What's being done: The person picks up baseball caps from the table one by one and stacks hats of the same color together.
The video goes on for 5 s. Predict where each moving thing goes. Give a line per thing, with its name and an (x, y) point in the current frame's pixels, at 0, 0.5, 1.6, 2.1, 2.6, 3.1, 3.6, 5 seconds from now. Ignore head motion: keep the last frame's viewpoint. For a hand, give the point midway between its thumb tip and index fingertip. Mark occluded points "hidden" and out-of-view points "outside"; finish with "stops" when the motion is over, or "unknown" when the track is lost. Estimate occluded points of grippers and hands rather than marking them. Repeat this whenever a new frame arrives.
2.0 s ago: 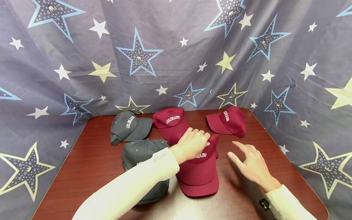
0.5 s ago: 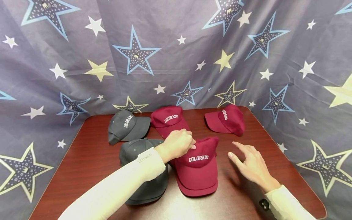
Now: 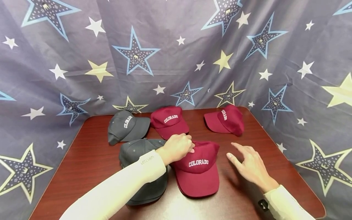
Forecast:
left hand: (190, 150) (189, 145) (169, 133) (155, 134) (143, 135) (136, 138) (128, 139) (119, 144)

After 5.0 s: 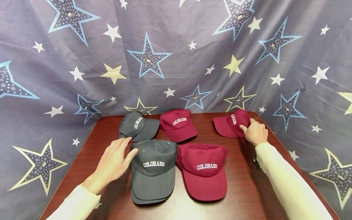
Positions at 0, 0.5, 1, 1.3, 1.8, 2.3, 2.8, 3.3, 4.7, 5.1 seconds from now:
maroon Colorado baseball cap: (233, 124) (232, 124) (230, 126) (230, 126) (233, 122) (229, 120) (222, 125) (213, 141) (205, 166) (205, 166)
right hand: (240, 123) (239, 128) (239, 126) (241, 124) (244, 118) (242, 115) (236, 118) (226, 127) (216, 147) (218, 146)

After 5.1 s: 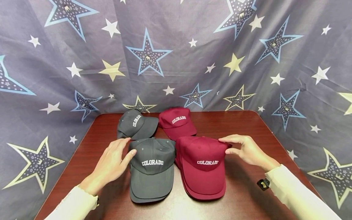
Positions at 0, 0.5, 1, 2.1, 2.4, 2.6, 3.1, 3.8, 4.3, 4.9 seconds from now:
dark gray Colorado baseball cap: (137, 125) (137, 125) (137, 125) (137, 125) (137, 125) (137, 125) (138, 125) (139, 125) (137, 123) (134, 115)
left hand: (130, 144) (130, 143) (128, 139) (124, 123) (122, 121) (119, 121) (119, 126) (121, 129) (118, 121) (113, 113)
right hand: (217, 145) (223, 140) (227, 140) (233, 144) stops

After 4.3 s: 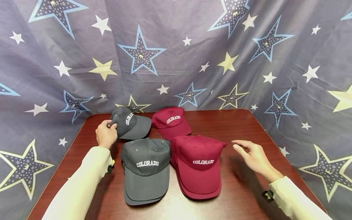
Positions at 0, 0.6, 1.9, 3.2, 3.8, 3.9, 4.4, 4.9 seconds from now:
dark gray Colorado baseball cap: (130, 123) (128, 115) (139, 124) (144, 150) (148, 159) (148, 159) (148, 160) (147, 167)
left hand: (111, 122) (105, 113) (115, 110) (125, 130) (129, 142) (129, 142) (143, 142) (140, 149)

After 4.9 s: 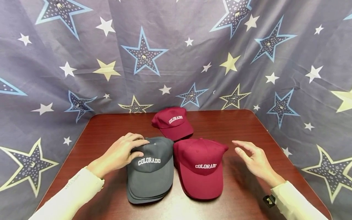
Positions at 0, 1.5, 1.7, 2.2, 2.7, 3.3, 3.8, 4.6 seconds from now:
left hand: (143, 148) (143, 150) (145, 147) (151, 130) (159, 118) (163, 111) (165, 110) (164, 117)

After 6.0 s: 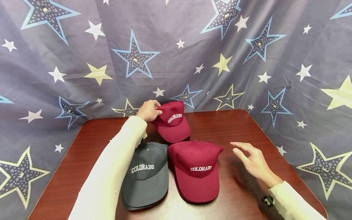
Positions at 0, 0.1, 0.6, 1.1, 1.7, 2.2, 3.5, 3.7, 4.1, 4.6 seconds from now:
maroon Colorado baseball cap: (173, 122) (172, 119) (174, 110) (182, 111) (194, 131) (198, 147) (199, 173) stops
left hand: (157, 110) (156, 108) (156, 98) (163, 97) (176, 111) (181, 124) (184, 152) (184, 153) (184, 153) (185, 149)

